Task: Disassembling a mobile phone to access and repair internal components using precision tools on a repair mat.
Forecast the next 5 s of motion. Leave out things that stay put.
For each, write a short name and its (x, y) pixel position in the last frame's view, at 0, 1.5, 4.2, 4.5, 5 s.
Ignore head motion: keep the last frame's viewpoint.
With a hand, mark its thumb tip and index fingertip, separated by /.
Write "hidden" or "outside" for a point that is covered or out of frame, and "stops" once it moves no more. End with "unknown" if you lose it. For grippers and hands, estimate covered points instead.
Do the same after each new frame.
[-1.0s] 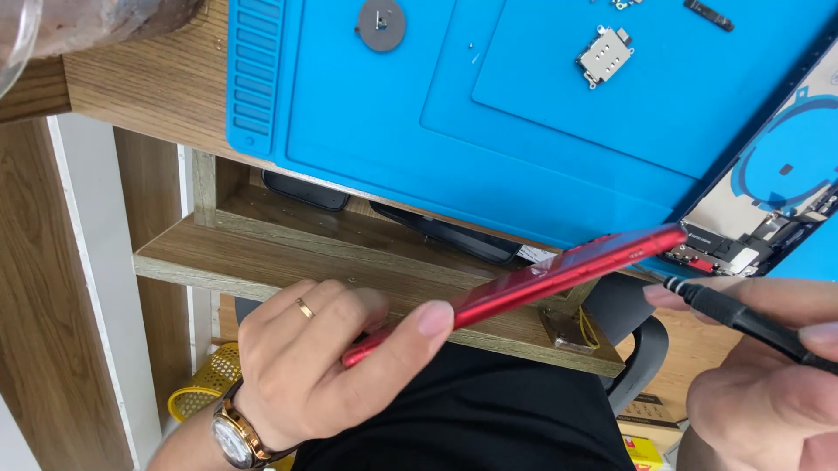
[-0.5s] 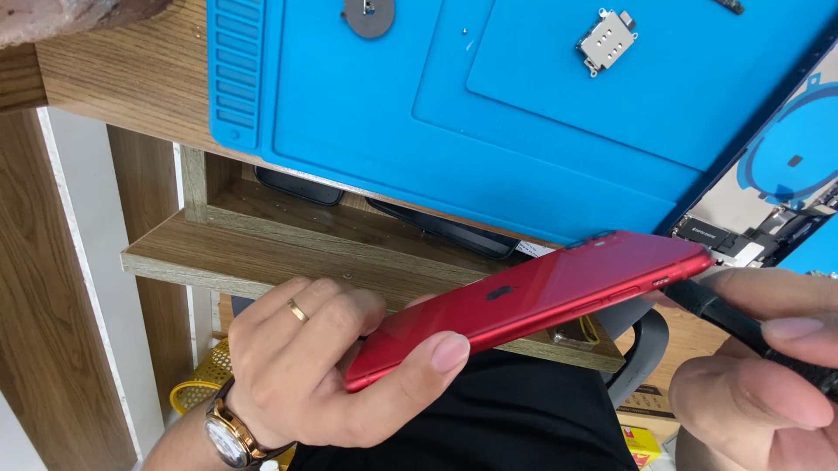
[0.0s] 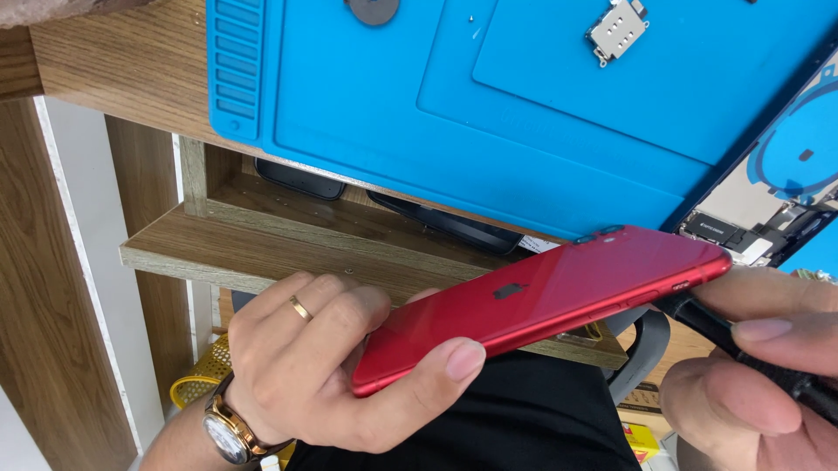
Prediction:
red phone housing: (540, 301) (539, 287) (510, 282) stops
black precision screwdriver: (733, 340) hidden (705, 256) (707, 254) (711, 251)
left hand: (469, 353)/(459, 326) (452, 293)/(459, 311) (434, 297)/(425, 285) (409, 288)/(425, 277) (424, 294)/(422, 279)
right hand: (718, 320)/(754, 317) (689, 339)/(681, 261) (726, 297)/(709, 249) (722, 281)/(712, 248) (722, 275)/(713, 249)

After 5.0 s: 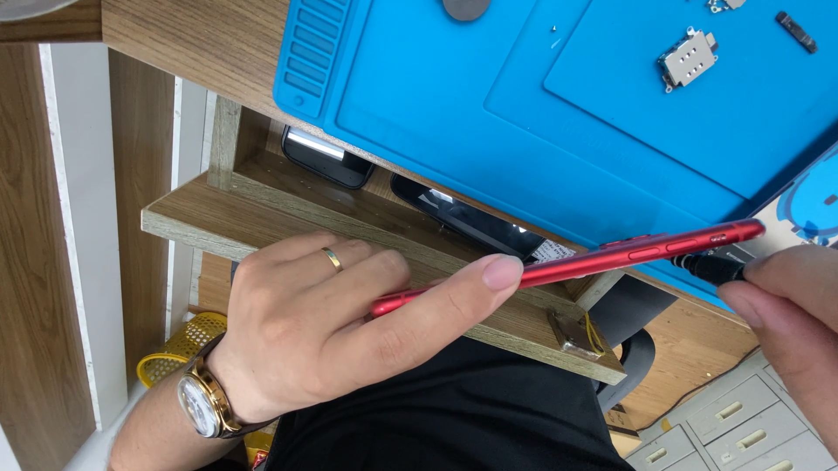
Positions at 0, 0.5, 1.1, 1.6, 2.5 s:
red phone housing: (568, 267) (576, 270) (585, 282) (589, 283) (596, 259)
black precision screwdriver: (724, 271) (735, 282) (711, 275) (707, 273) outside
left hand: (472, 277)/(490, 258) (471, 277)/(504, 265) (483, 291)/(519, 282) (466, 285)/(518, 278) (477, 291)/(505, 231)
right hand: (733, 294)/(725, 270) (728, 295)/(718, 263) (720, 333)/(708, 275) (751, 345)/(734, 289) (828, 94)/outside

